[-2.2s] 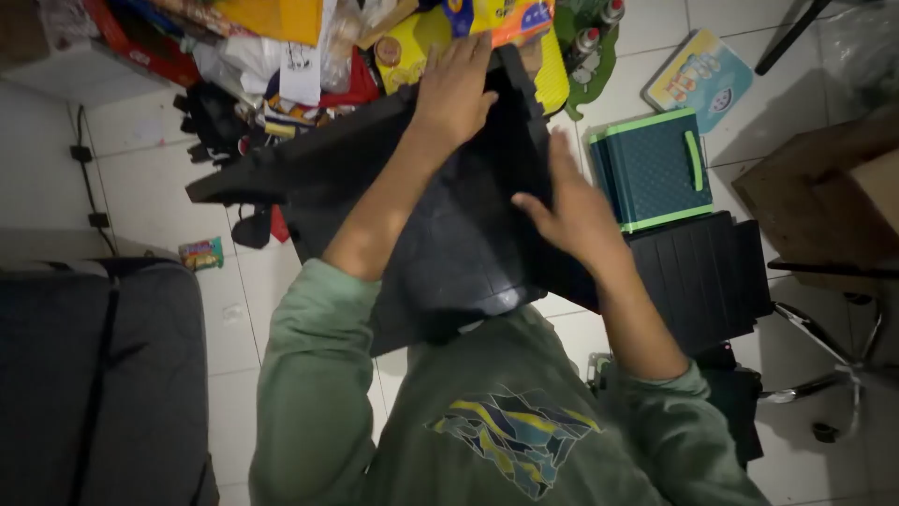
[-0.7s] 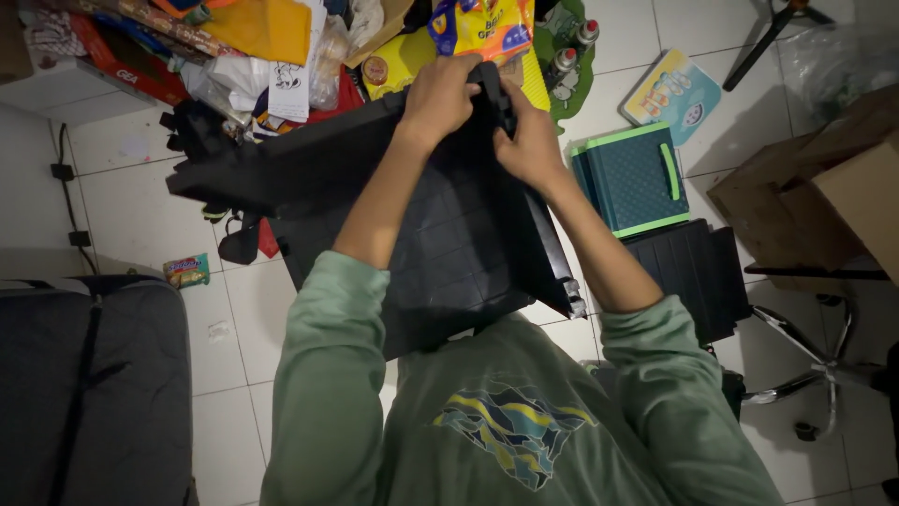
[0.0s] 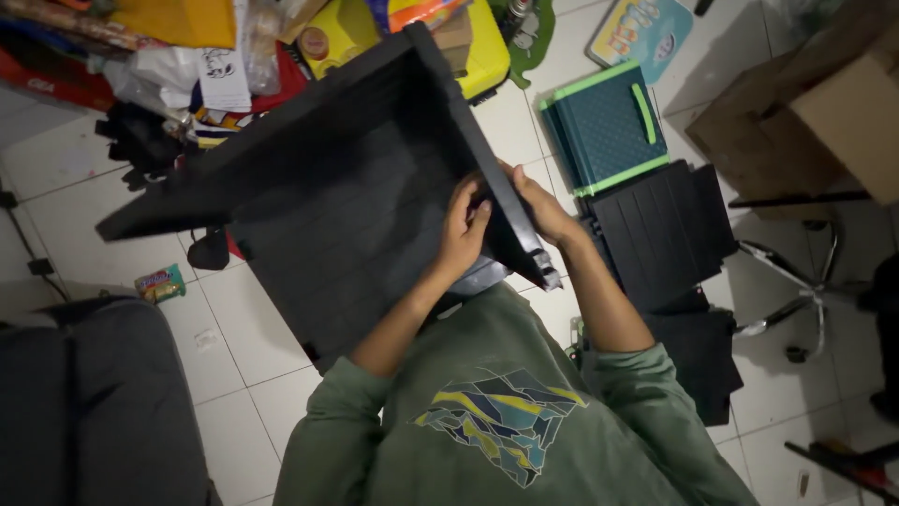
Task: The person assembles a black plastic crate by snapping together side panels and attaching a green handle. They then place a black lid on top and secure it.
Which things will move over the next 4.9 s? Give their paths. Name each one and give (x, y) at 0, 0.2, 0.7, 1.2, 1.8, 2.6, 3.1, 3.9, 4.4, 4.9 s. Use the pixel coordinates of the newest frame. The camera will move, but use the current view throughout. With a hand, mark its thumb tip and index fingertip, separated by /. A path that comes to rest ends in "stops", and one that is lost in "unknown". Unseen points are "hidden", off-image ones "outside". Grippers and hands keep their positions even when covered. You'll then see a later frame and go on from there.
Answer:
black plastic crate with green doors: (358, 204) (355, 207) (283, 159) (283, 159) (283, 159) (283, 159) (283, 159) (283, 159) (341, 209) (546, 112)
black ribbed side panel: (660, 232) (660, 232) (660, 232) (660, 232) (813, 293) (817, 284) outside (640, 472) (485, 422) (470, 398)
left hand: (485, 203)/(477, 178) (484, 242)/(480, 216) (515, 341)/(514, 329) (634, 352)/(640, 340) (640, 336)/(644, 322) (621, 328)/(621, 317) (627, 324)/(621, 304) (487, 379)/(486, 358) (359, 326)/(298, 335) (392, 335)/(334, 342)
right hand: (520, 169)/(486, 164) (526, 205)/(494, 201) (559, 287)/(527, 276) (662, 342)/(640, 332) (671, 324)/(663, 321) (681, 307)/(675, 306) (706, 369)/(710, 355) (661, 434)/(673, 401) (539, 388)/(560, 351) (521, 379)/(530, 362)

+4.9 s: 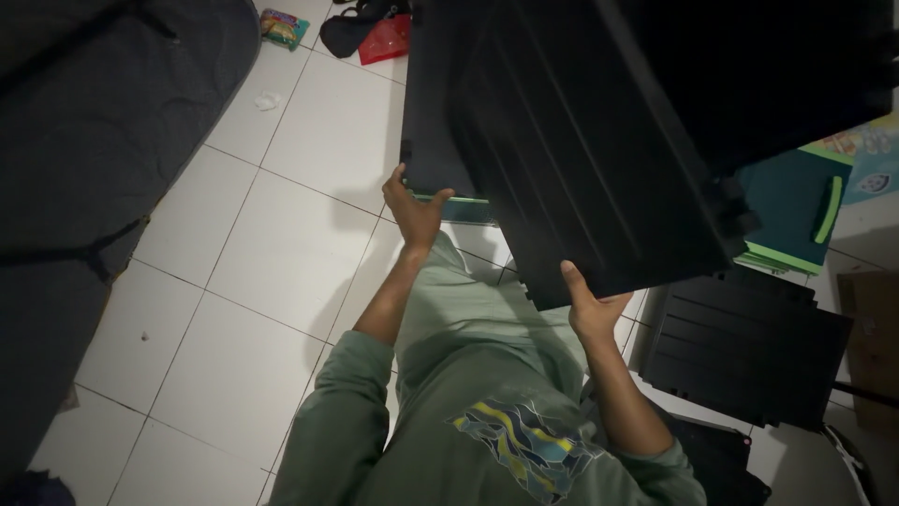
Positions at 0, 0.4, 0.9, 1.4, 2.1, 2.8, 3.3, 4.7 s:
black plastic crate with green doors: (702, 77) (681, 98) (622, 107) stops
black ribbed side panel: (590, 148) (554, 150) (514, 147) (458, 136) (418, 129) (419, 99) (414, 111) (416, 99)
left hand: (453, 190)/(401, 165) (482, 219)/(434, 199) (471, 251)/(453, 217) (477, 254)/(449, 216) (474, 262)/(465, 245) (472, 250)/(460, 227) stops
right hand: (565, 266)/(582, 256) (544, 258)/(552, 255) (504, 242)/(512, 232) (447, 219)/(446, 221) (436, 236)/(438, 196) (443, 224)/(445, 189) (439, 237)/(435, 199) (420, 230)/(434, 187)

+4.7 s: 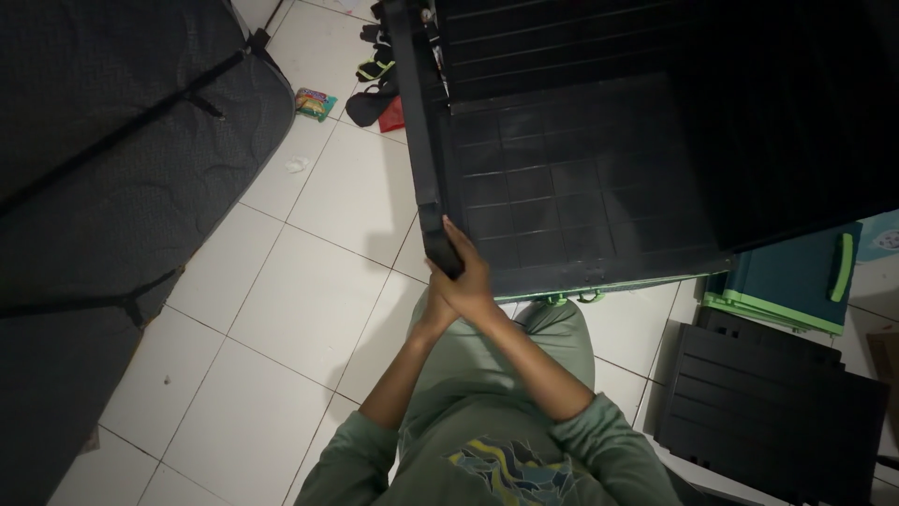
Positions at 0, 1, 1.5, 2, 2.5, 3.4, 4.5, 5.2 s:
black ribbed side panel: (426, 141) (432, 141) (442, 129) (433, 155) (443, 155) (450, 161) (433, 186) (473, 185)
left hand: (479, 286)/(468, 264) (479, 261)/(470, 257) (481, 269)/(470, 255) (477, 282)/(474, 270) (481, 283)/(474, 276) (478, 280)/(452, 241) (443, 166)/(445, 163) (437, 156)/(449, 158)
right hand: (431, 264)/(444, 223) (472, 250)/(472, 243) (482, 242)/(477, 250) (472, 257)/(478, 261) (472, 260)/(481, 260) (477, 249)/(476, 254) (455, 159)/(460, 172) (471, 148)/(476, 157)

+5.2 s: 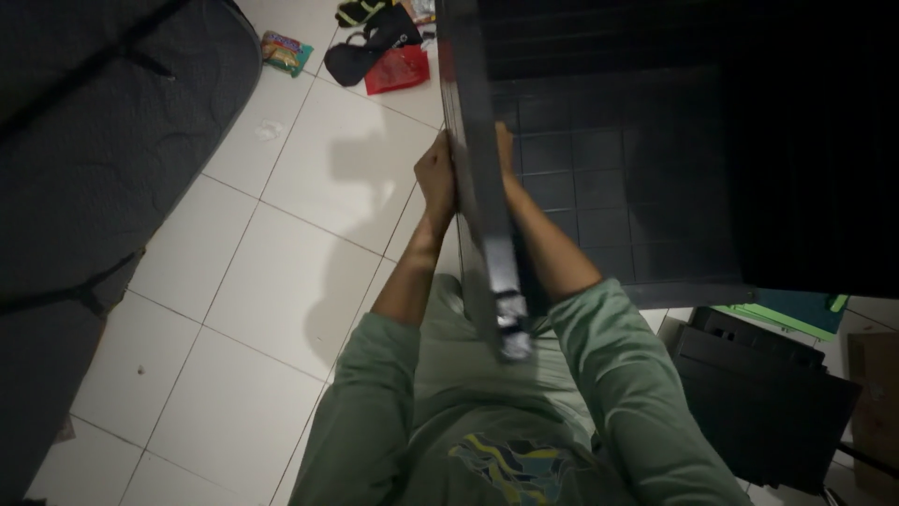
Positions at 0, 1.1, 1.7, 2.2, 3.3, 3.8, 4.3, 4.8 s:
black ribbed side panel: (478, 169) (447, 171) (450, 168) (456, 169) (435, 165) (451, 188) (453, 195) (445, 193)
left hand: (444, 135)/(455, 138) (460, 153)/(462, 158) (455, 153)/(460, 164) (449, 151)/(460, 168) (449, 259)/(453, 262) (470, 310)/(461, 282) (470, 303)/(455, 278) (467, 315)/(466, 302)
right hand: (478, 128)/(482, 138) (468, 139)/(465, 137) (473, 133)/(471, 133) (475, 136)/(474, 141) (462, 194)/(467, 201) (472, 280)/(468, 285) (474, 289)/(475, 292) (466, 291)/(470, 297)

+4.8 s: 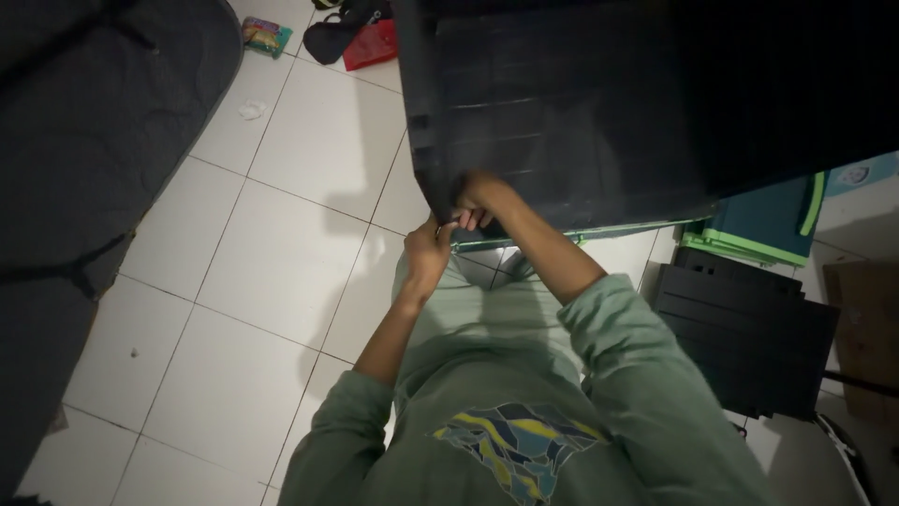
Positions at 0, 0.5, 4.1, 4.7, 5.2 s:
black plastic crate with green doors: (604, 105) (604, 105) (500, 116) (459, 94) (451, 83)
black ribbed side panel: (424, 105) (426, 110) (338, 89) (352, 15) (352, 15)
left hand: (452, 223)/(450, 213) (449, 225)/(441, 216) outside (522, 228)/(524, 184) (485, 195)/(512, 171)
right hand: (453, 214)/(458, 220) (452, 216)/(457, 218) outside (539, 219)/(554, 180) (534, 216)/(548, 175)

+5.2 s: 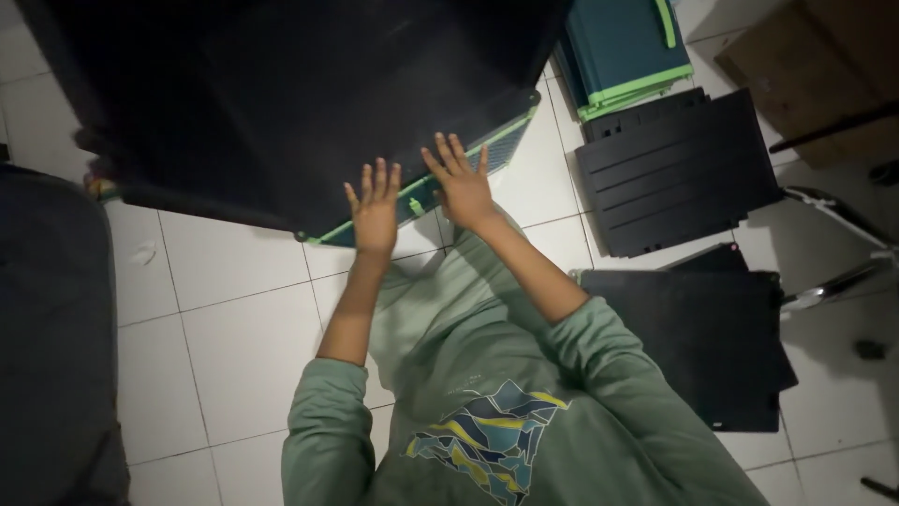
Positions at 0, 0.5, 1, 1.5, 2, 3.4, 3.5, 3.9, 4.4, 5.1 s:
black plastic crate with green doors: (323, 91) (313, 106) (373, 96) stops
flat black lid panel: (695, 344) (695, 344) (695, 344) (703, 443) (670, 403) (783, 449) (779, 459) (709, 389) (700, 321) (628, 290)
left hand: (385, 199)/(394, 163) (416, 213)/(407, 182) (651, 353)/(670, 335) (703, 426)/(717, 413) (657, 456)/(663, 443) (767, 458)/(776, 439) (768, 456)/(779, 435) (640, 320)/(620, 291) (580, 274)/(554, 262) (483, 303)/(433, 273)
right hand: (439, 194)/(424, 150) (498, 260)/(509, 218) (635, 377)/(655, 364) (631, 468)/(636, 497) (618, 458)/(603, 462) outside outside outside outside outside

